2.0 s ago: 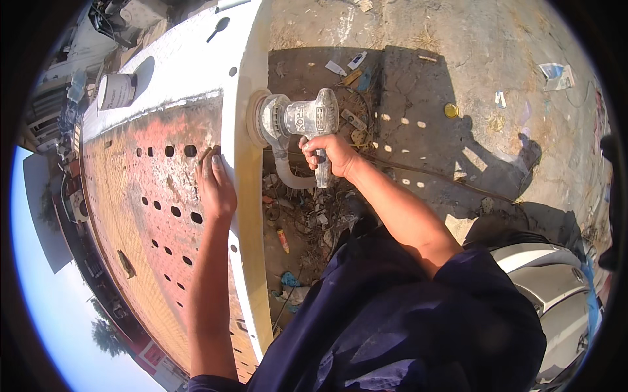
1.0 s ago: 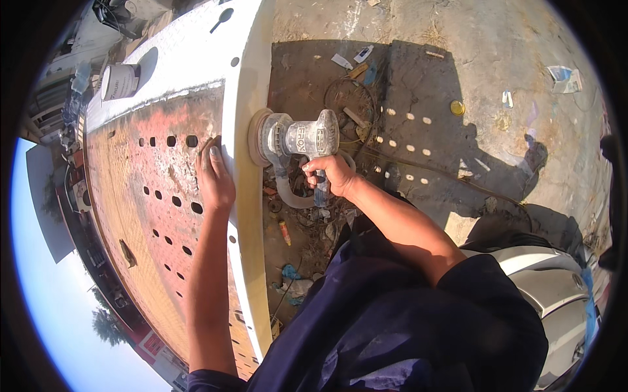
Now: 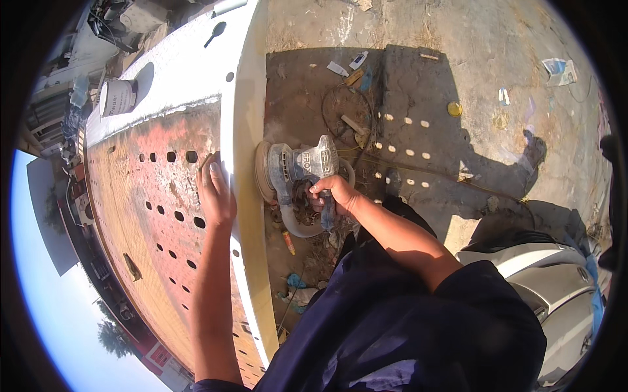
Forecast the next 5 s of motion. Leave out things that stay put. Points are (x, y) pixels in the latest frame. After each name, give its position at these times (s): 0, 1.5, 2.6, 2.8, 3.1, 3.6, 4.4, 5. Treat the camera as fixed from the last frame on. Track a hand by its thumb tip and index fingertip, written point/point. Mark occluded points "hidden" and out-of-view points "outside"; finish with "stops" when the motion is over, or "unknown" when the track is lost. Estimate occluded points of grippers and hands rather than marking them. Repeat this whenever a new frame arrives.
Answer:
dusty gray electric orbital sander: (298, 165) (288, 189) (289, 173) (289, 173) (289, 161) (290, 159) (291, 130) (291, 151)
left hand: (212, 166)/(217, 156) (214, 214)/(219, 198) (217, 214)/(212, 200) stops
right hand: (314, 187)/(309, 192) (304, 217)/(300, 214) (306, 203)/(300, 201) (305, 204)/(301, 200) (305, 193)/(302, 190) (307, 189)/(302, 187) (306, 161)/(301, 160) (308, 182)/(303, 180)

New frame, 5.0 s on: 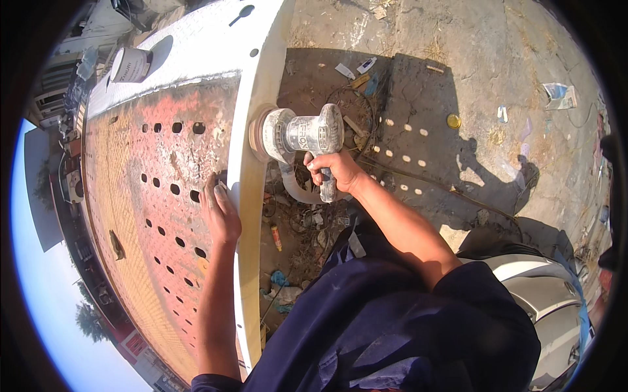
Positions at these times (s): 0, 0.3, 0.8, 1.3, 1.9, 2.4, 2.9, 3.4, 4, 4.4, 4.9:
dusty gray electric orbital sander: (299, 132) (299, 128) (300, 144) (299, 140) (301, 146) (309, 113) (296, 190) (301, 162) (300, 155) (299, 150) (302, 145)
left hand: (218, 188)/(212, 175) (218, 188)/(212, 175) (219, 189)/(213, 175) (219, 187)/(213, 174) (218, 187)/(213, 174) (220, 186)/(215, 172) (211, 187)/(218, 171) (216, 181)/(221, 166) (217, 184)/(217, 169) stops
right hand: (312, 163)/(307, 161) (312, 158)/(308, 158) (311, 174)/(306, 173) (311, 169)/(305, 168) (312, 175)/(307, 175) (318, 140)/(312, 140) (307, 216)/(303, 218) (312, 187)/(309, 189) (309, 184)/(304, 183) (308, 180)/(304, 179) (310, 173)/(306, 173)

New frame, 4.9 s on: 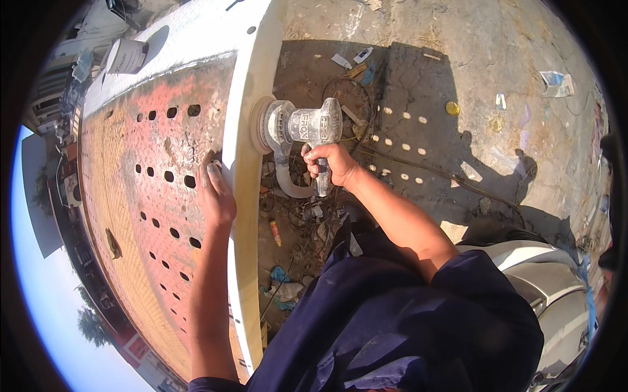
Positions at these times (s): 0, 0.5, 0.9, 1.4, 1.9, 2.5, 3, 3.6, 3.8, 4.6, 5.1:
dusty gray electric orbital sander: (300, 125) (303, 115) (300, 122) (301, 117) (303, 110) (305, 97) (305, 102) (301, 123) (300, 110) (298, 104) (295, 136)
right hand: (309, 154)/(305, 155) (312, 143)/(306, 143) (312, 151)/(307, 151) (312, 145)/(307, 145) (314, 138)/(307, 138) (317, 126)/(310, 126) (317, 131)/(310, 131) (316, 151)/(311, 152) (316, 139)/(310, 140) (313, 134)/(308, 135) (309, 165)/(304, 165)

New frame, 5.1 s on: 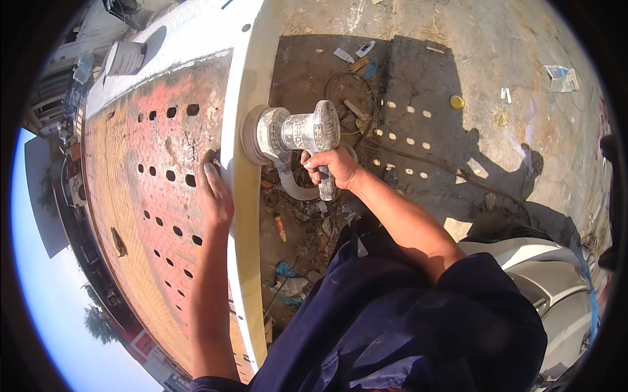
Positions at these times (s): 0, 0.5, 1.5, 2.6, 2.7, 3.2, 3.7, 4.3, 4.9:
dusty gray electric orbital sander: (294, 132) (290, 155) (283, 197) (282, 219) (284, 210) (281, 206) (278, 201) (280, 211) (285, 207)
left hand: (208, 166)/(211, 152) (200, 167)/(210, 147) (188, 166)/(207, 143) (209, 224)/(212, 207) stops
right hand: (309, 161)/(304, 161) (303, 187)/(299, 184) (297, 227)/(292, 223) (296, 246)/(293, 240) (297, 238)/(293, 235) (296, 236)/(292, 231) (295, 233)/(291, 229) (295, 242)/(291, 235) (300, 234)/(296, 231)

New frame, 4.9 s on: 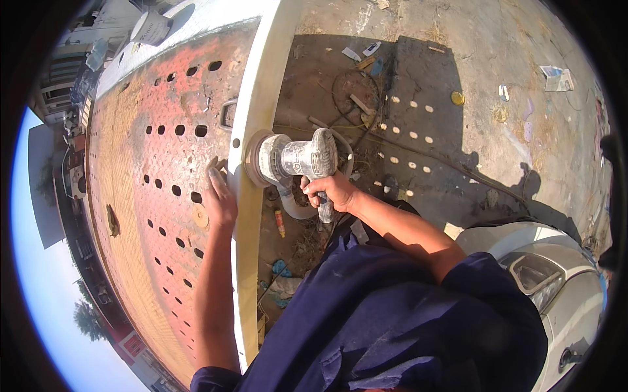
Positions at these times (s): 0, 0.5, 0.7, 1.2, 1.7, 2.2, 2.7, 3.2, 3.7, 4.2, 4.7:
dusty gray electric orbital sander: (294, 158) (299, 145) (299, 155) (301, 159) (305, 153) (304, 142) (306, 134) (303, 143) (307, 145) (308, 129) (310, 131)
left hand: (213, 170)/(218, 160) (213, 169)/(220, 160) (213, 171)/(219, 160) (214, 169)/(218, 159) (222, 168)/(220, 159) (227, 167)/(220, 159) (242, 166)/(229, 150) (239, 164)/(230, 148) (239, 167)/(229, 149) stops
right hand: (308, 188)/(304, 186) (308, 174)/(304, 173) (308, 184)/(304, 182) (313, 187)/(307, 186) (318, 179)/(313, 178) (315, 170)/(309, 168) (315, 162)/(310, 160) (312, 171)/(309, 170) (316, 172)/(313, 173) (317, 156)/(313, 155) (318, 158)/(313, 156)

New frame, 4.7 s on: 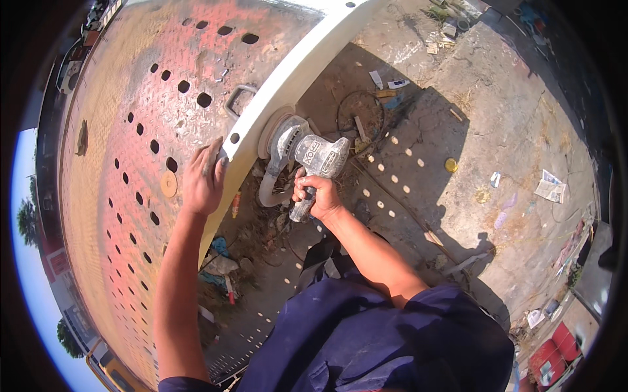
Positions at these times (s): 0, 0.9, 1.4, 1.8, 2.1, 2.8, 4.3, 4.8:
dusty gray electric orbital sander: (307, 149) (322, 115) (317, 127) (351, 73) (314, 123) (310, 137) (330, 112) (344, 94)
right hand: (303, 179)/(299, 174) (319, 149)/(313, 144) (313, 160)/(309, 155) (346, 103)/(342, 99) (311, 158)/(308, 153) (307, 168)/(303, 165) (328, 140)/(323, 137) (341, 121)/(337, 119)

